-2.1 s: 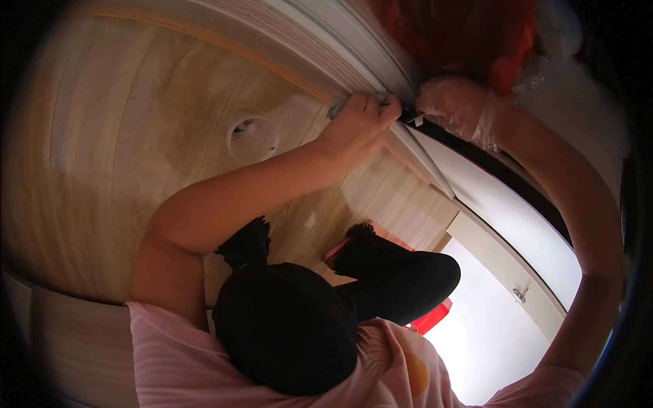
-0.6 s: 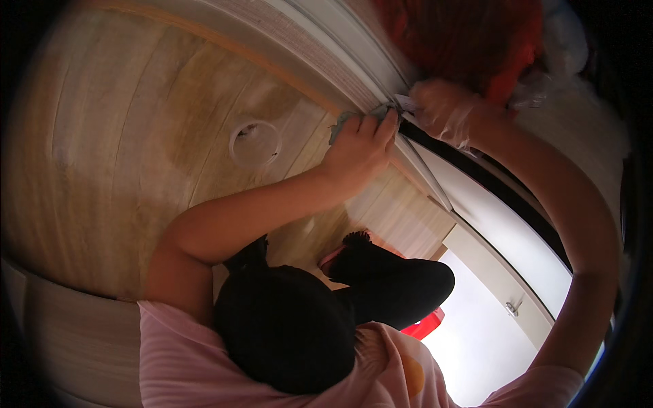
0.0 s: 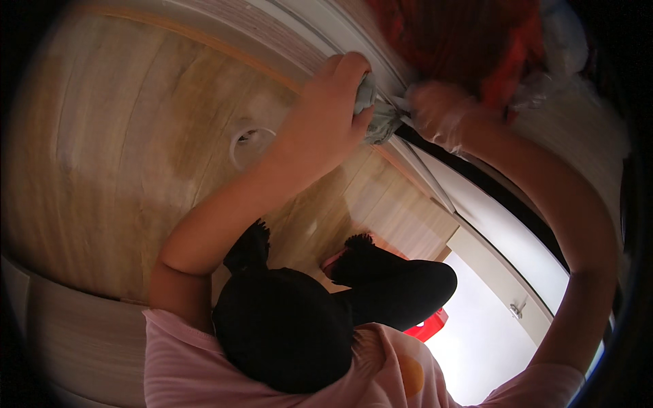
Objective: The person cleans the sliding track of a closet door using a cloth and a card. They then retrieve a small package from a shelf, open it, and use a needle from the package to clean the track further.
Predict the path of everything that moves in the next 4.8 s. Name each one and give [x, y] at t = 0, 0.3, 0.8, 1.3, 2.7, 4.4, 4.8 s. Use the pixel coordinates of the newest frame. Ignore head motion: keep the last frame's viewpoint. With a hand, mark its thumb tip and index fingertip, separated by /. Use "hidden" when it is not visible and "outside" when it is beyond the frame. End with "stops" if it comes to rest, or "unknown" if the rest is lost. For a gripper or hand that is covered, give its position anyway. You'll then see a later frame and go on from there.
gray-green cloth: [375, 114] [370, 107] [369, 106] [332, 75] [321, 62] [360, 91] [361, 92]
white card with black stripe: [402, 106] [400, 113] hidden hidden [382, 140] [394, 98] [386, 97]
left hand: [376, 100]/[362, 74] [361, 91]/[350, 57] [343, 95]/[341, 63] [293, 59]/[290, 23] [331, 85]/[333, 63] [340, 101]/[356, 81] [338, 100]/[357, 79]
right hand: [410, 113]/[415, 116] [420, 117]/[424, 118] [409, 113]/[413, 117] [392, 101]/[392, 100] [381, 143]/[387, 130] [403, 115]/[399, 101] [396, 109]/[392, 96]

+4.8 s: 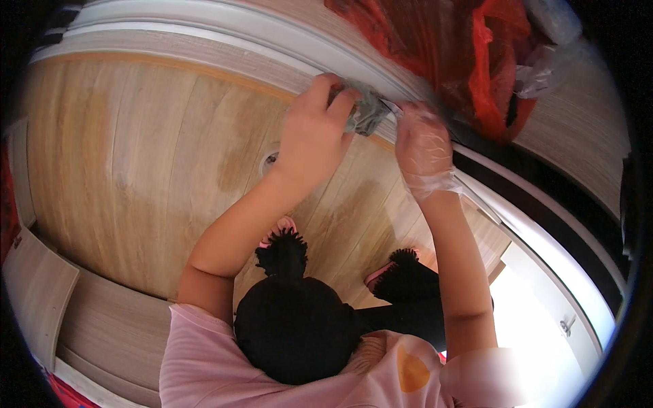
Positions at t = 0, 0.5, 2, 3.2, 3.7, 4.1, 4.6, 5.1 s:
gray-green cloth: [362, 107] [354, 105] [249, 62] [135, 29] [124, 23] [250, 44] [334, 81] [205, 40]
white card with black stripe: [393, 107] [382, 101] [273, 47] hidden hidden hidden hidden [276, 122]
left hand: [344, 118]/[355, 96] [331, 99]/[327, 84] [220, 64]/[219, 42] [142, 34]/[129, 22] [126, 35]/[119, 20] [243, 64]/[234, 34] [316, 101]/[321, 71] [223, 33]/[202, 25]
right hand: [404, 118]/[399, 105] [395, 118]/[389, 108] [289, 54]/[287, 50] [158, 17]/[161, 14] [136, 15]/[140, 12] [271, 42]/[264, 31] [353, 82]/[347, 73] [281, 135]/[288, 119]

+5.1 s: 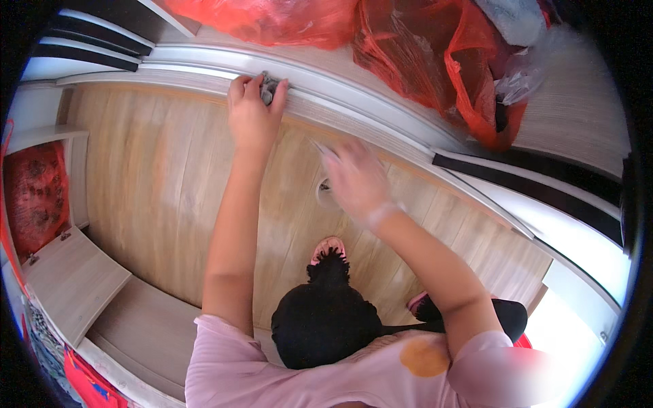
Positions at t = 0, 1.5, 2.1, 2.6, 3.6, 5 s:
gray-green cloth: [268, 90] [275, 94] [380, 107] [370, 147] [374, 147] [510, 213]
white card with black stripe: [326, 152] [402, 264] [408, 266] [478, 211] [438, 180] [500, 242]
white sliding closet door with black edge: [551, 219] [551, 219] [551, 219] [551, 219] [524, 209] [577, 274]
left hand: [282, 85]/[265, 79] [277, 86]/[281, 85] [374, 116]/[378, 105] [377, 127]/[379, 125] [396, 138]/[387, 97] [506, 224]/[520, 214]
right hand: [330, 162]/[335, 150] [398, 266]/[402, 258] [406, 269]/[409, 263] [472, 210]/[475, 192] [434, 179]/[433, 165] [500, 239]/[496, 234]

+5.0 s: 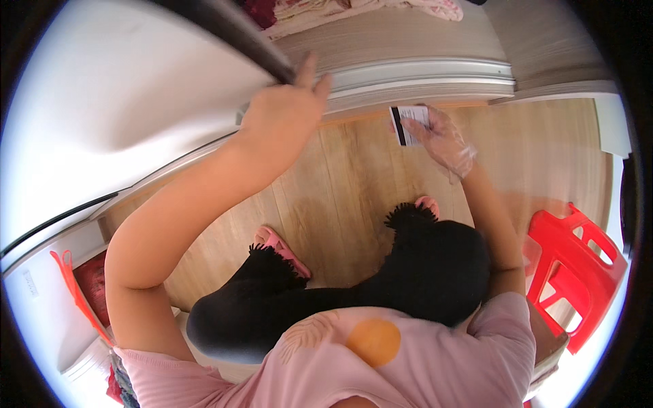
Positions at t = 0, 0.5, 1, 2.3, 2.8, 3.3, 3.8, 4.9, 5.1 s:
gray-green cloth: [243, 115] [231, 127] [223, 135] [343, 140] [349, 154] [352, 160] [259, 105] [242, 112] [252, 104]
white card with black stripe: [411, 124] [402, 152] [404, 159] hidden hidden hidden [377, 173] stops
white sliding closet door with black edge: [143, 102] [162, 105] [146, 118] [151, 125] [152, 122] [111, 156] [107, 155] [114, 153] [115, 153]
left hand: [284, 118]/[315, 80] [228, 128]/[237, 96] [215, 127]/[221, 106] [302, 115]/[311, 97] [270, 111]/[270, 96] [231, 129]/[234, 112] [239, 129]/[232, 114] stops
right hand: [404, 121]/[400, 119] [397, 150]/[395, 152] [398, 157]/[396, 160] [336, 139]/[335, 129] [344, 151]/[341, 145] [346, 164]/[344, 153] [265, 112]/[261, 105] [249, 107]/[247, 103] [262, 109]/[262, 104]

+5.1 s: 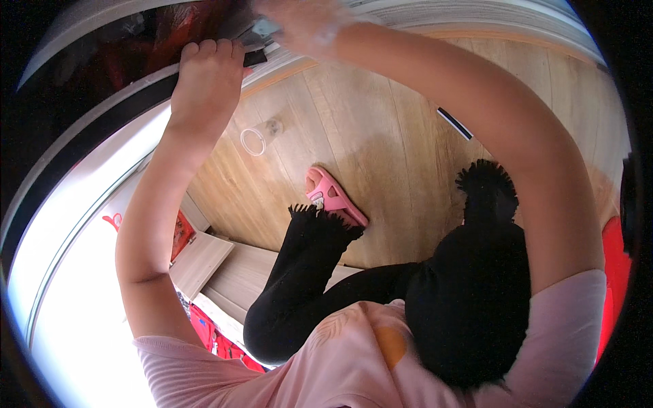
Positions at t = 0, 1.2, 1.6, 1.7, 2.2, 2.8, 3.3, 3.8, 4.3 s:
gray-green cloth: [264, 29] [315, 37] [334, 22] [360, 15] [491, 17] [409, 116] [318, 33] [347, 67] [365, 61]
white card with black stripe: [455, 122] [455, 122] [455, 122] [455, 122] [455, 122] [455, 122] [450, 113] [460, 25] [410, 25]
white sliding closet door with black edge: [87, 173] [90, 165] [107, 155] [107, 153] [144, 110] stops
left hand: [246, 68]/[232, 49] [234, 67]/[234, 53] [244, 71]/[230, 58] [241, 71]/[232, 59] [299, 56]/[297, 38] [391, 78]/[413, 81] [309, 15]/outside [340, 57]/[356, 31] [365, 75]/[356, 29]
right hand: [281, 31]/[281, 25] [319, 47]/[322, 39] [352, 33]/[334, 22] [380, 27]/[358, 14] outside [439, 116]/[436, 73] [459, 114]/[464, 103] [418, 25]/[417, 13] [381, 37]/[382, 16]

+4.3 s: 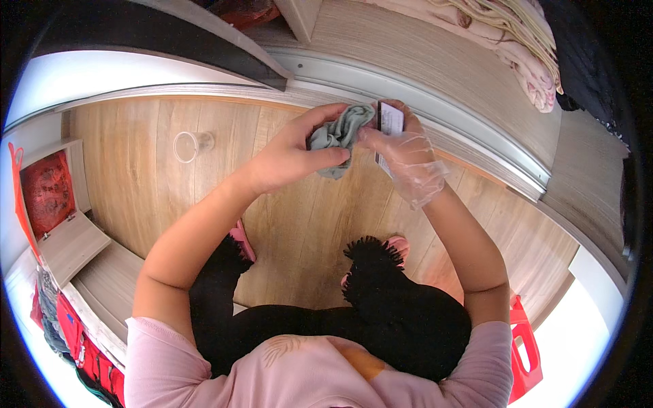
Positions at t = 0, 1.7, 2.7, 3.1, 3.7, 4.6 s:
gray-green cloth: [341, 137] [351, 106] [359, 107] [355, 106] [352, 108] [382, 115]
white card with black stripe: [390, 131] [431, 101] [387, 93] [358, 77] [361, 96] [382, 96]
left hand: [338, 147]/[347, 109] [315, 111]/[324, 91] [330, 105]/[339, 91] [329, 101]/[336, 86] [336, 96]/[340, 82] [365, 95]/[368, 91]
right hand: [365, 127]/[370, 110] [416, 96]/[417, 88] [392, 98]/[392, 89] [358, 82]/[356, 74] [367, 99]/[363, 88] [439, 191]/[436, 183]

